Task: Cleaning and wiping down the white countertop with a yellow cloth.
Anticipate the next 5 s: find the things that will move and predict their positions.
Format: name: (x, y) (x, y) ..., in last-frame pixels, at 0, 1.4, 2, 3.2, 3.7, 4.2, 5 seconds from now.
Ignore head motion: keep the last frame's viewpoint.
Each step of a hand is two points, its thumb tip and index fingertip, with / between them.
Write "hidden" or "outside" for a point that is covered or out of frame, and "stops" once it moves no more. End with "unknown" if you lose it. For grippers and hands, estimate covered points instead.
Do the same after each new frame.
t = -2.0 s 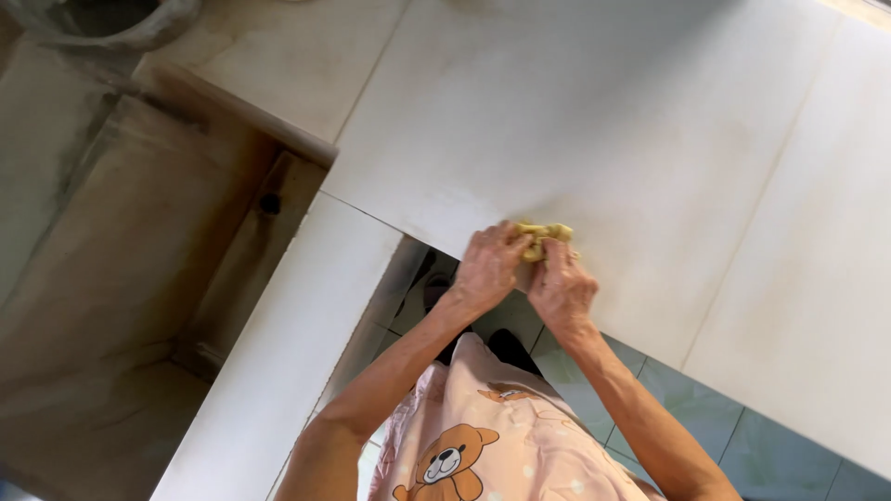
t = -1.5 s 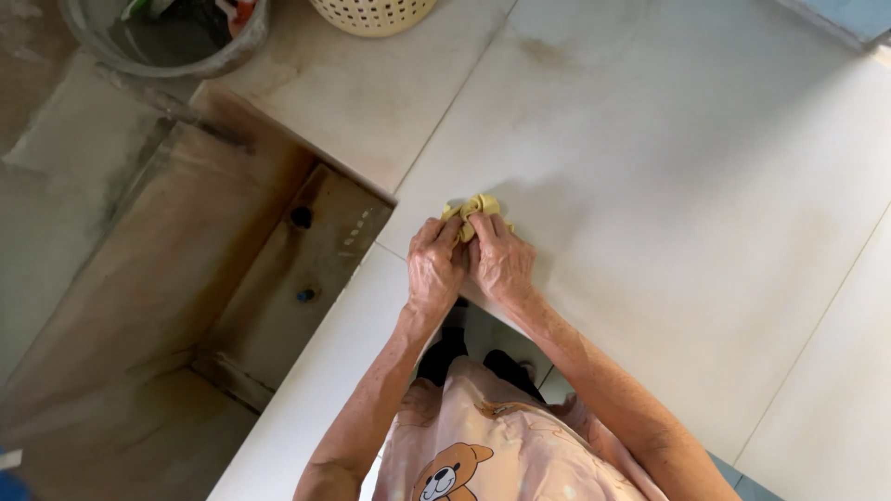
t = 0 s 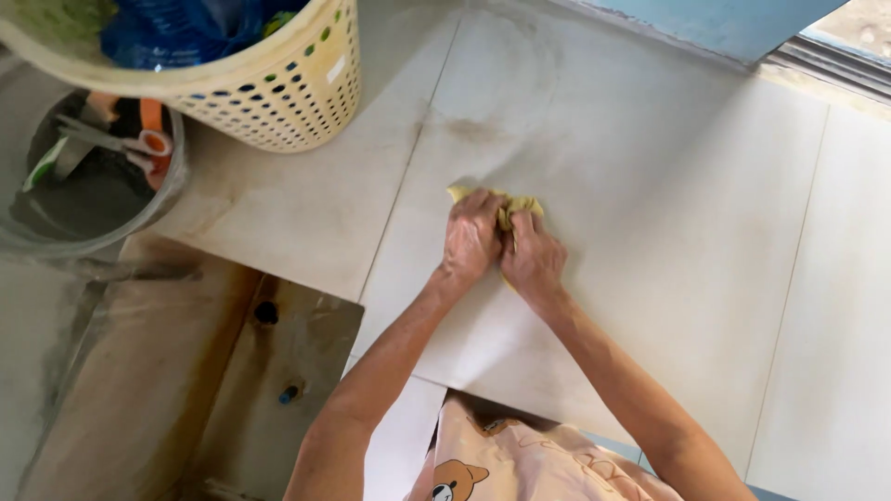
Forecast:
yellow cloth: (501, 210) (681, 82) (701, 83) (480, 132) (485, 275) (503, 262) outside
left hand: (501, 222)/(504, 203) (671, 92)/(680, 71) (674, 89)/(688, 79) (463, 154)/(473, 133) (453, 283)/(470, 266) (426, 228)/(428, 210) (561, 10)/outside
right hand: (510, 235)/(514, 224) (707, 103)/(696, 82) (701, 108)/(706, 94) (496, 142)/(499, 131) (508, 271)/(498, 267) (604, 249)/(596, 239) (591, 26)/outside

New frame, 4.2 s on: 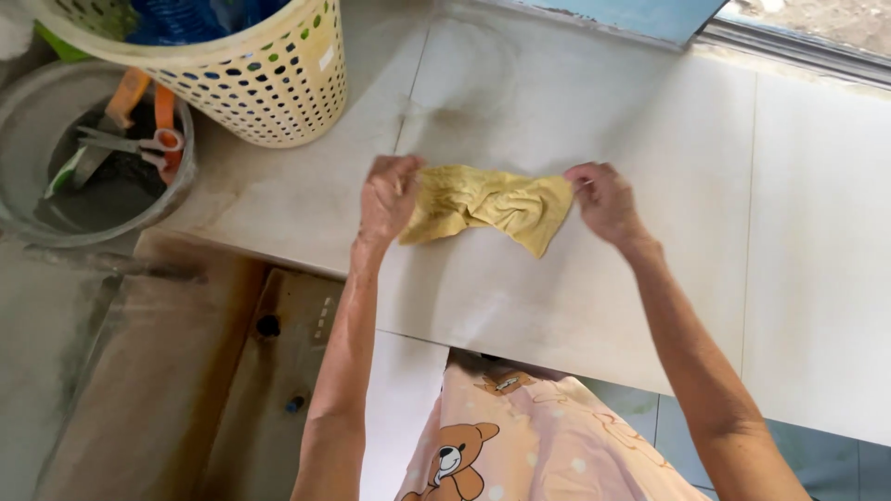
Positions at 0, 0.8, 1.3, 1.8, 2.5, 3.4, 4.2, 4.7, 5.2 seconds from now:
yellow cloth: (487, 203) outside outside (519, 155) (442, 2) (369, 180) (565, 122) (597, 37) (600, 15)
left hand: (415, 176)/(416, 160) outside outside (500, 165)/(507, 149) (415, 12)/outside (353, 212)/(357, 195) (531, 137)/(535, 105) (569, 38)/(584, 21) (579, 28)/(595, 1)
right hand: (577, 182)/(570, 175) outside outside (537, 159)/(532, 157) (445, 9)/outside (387, 197)/(368, 178) (588, 152)/(596, 112) (628, 51)/(623, 35) (610, 30)/(613, 2)

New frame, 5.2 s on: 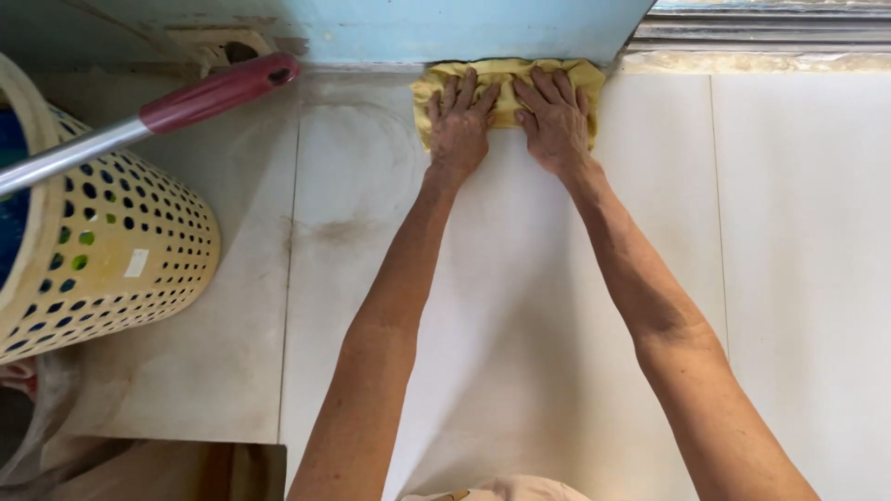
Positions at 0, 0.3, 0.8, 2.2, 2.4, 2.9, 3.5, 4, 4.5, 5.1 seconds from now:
yellow cloth: (505, 97) (506, 149) (518, 336) outside (631, 476) (625, 150) (595, 129) (604, 213) (607, 349) outside
left hand: (486, 114)/(495, 83) (477, 173)/(498, 146) (491, 355)/(515, 337) outside (587, 491)/(619, 478) (591, 164)/(616, 148) (574, 152)/(586, 121) (592, 221)/(591, 210) (602, 370)/(601, 358) outside
right hand: (520, 113)/(516, 81) (528, 172)/(515, 162) (544, 354)/(527, 351) outside (658, 494)/(653, 478) (657, 164)/(652, 158) (607, 151)/(597, 130) (623, 217)/(613, 214) (626, 355)/(614, 342) outside

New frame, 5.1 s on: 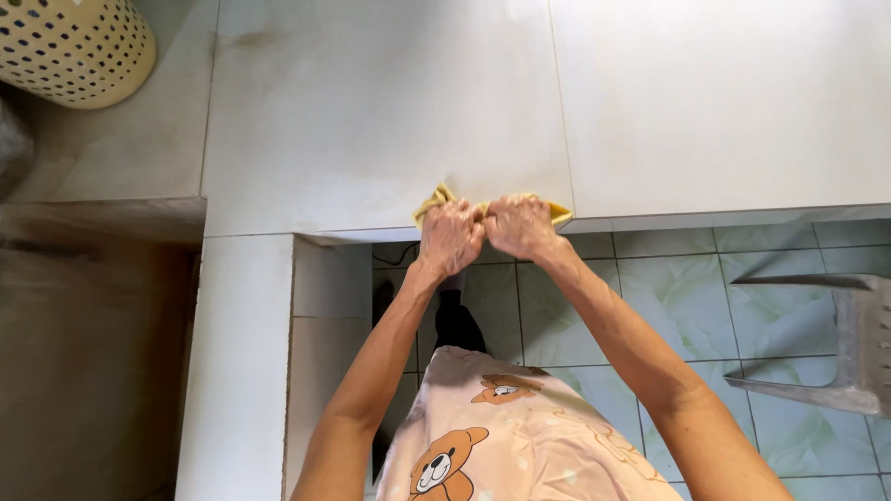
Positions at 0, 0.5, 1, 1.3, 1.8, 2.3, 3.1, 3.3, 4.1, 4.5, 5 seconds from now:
yellow cloth: (484, 213) (532, 79) outside outside (526, 5) (531, 98) (536, 145) (536, 129) (520, 87) outside (519, 3)
left hand: (478, 226)/(477, 221) (528, 78)/(532, 74) outside outside (498, 35)/(520, 9) (503, 127)/(524, 103) (501, 174)/(533, 142) (516, 145)/(537, 112) (513, 92)/(510, 76) outside (508, 5)/outside
right hand: (492, 218)/(497, 220) (559, 73)/(553, 79) outside outside (539, 4)/(528, 3) (544, 110)/(532, 104) (559, 151)/(548, 147) (552, 151)/(543, 136) (526, 73)/(532, 70) outside outside

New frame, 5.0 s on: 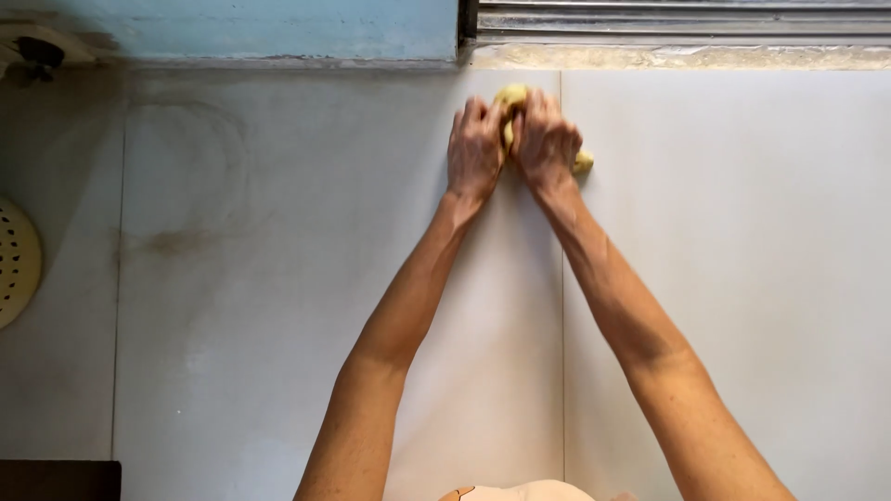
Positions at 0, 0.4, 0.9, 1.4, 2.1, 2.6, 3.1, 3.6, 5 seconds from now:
yellow cloth: (512, 125) (472, 245) (449, 97) (489, 260) (526, 177) (538, 207) (576, 339) (591, 400) (318, 427)
left hand: (498, 128)/(502, 109) (454, 267)/(462, 248) (436, 101)/(432, 76) (473, 270)/(480, 244) (521, 171)/(520, 154) (533, 209)/(532, 191) (572, 350)/(572, 333) (583, 409)/(578, 399) (336, 440)/(324, 431)
right hand: (517, 112)/(531, 98) (472, 239)/(485, 236) (454, 74)/(460, 60) (497, 252)/(504, 242) (533, 156)/(541, 154) (545, 191)/(553, 188) (578, 330)/(589, 322) (585, 389)/(597, 385) (332, 432)/(330, 424)

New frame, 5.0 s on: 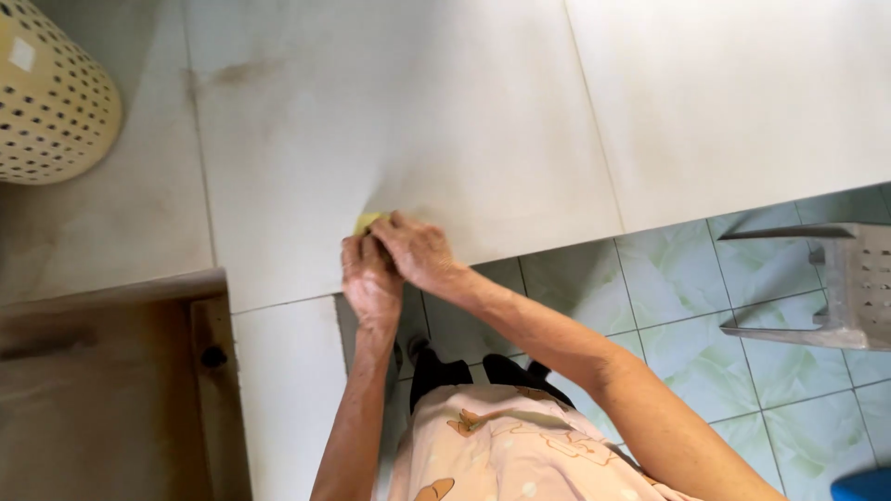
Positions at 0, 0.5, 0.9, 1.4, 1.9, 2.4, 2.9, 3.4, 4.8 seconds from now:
yellow cloth: (370, 232) (578, 200) (592, 195) (566, 74) outside (558, 5) (561, 128) (521, 3) outside
left hand: (385, 248)/(375, 236) (557, 196)/(571, 179) (582, 200)/(588, 182) (557, 79)/(558, 64) outside (550, 6)/outside (546, 137)/(547, 120) (512, 1)/outside outside
right hand: (382, 237)/(380, 227) (589, 187)/(598, 184) (588, 182)/(595, 176) (566, 51)/(577, 47) outside outside (559, 118)/(560, 106) outside outside

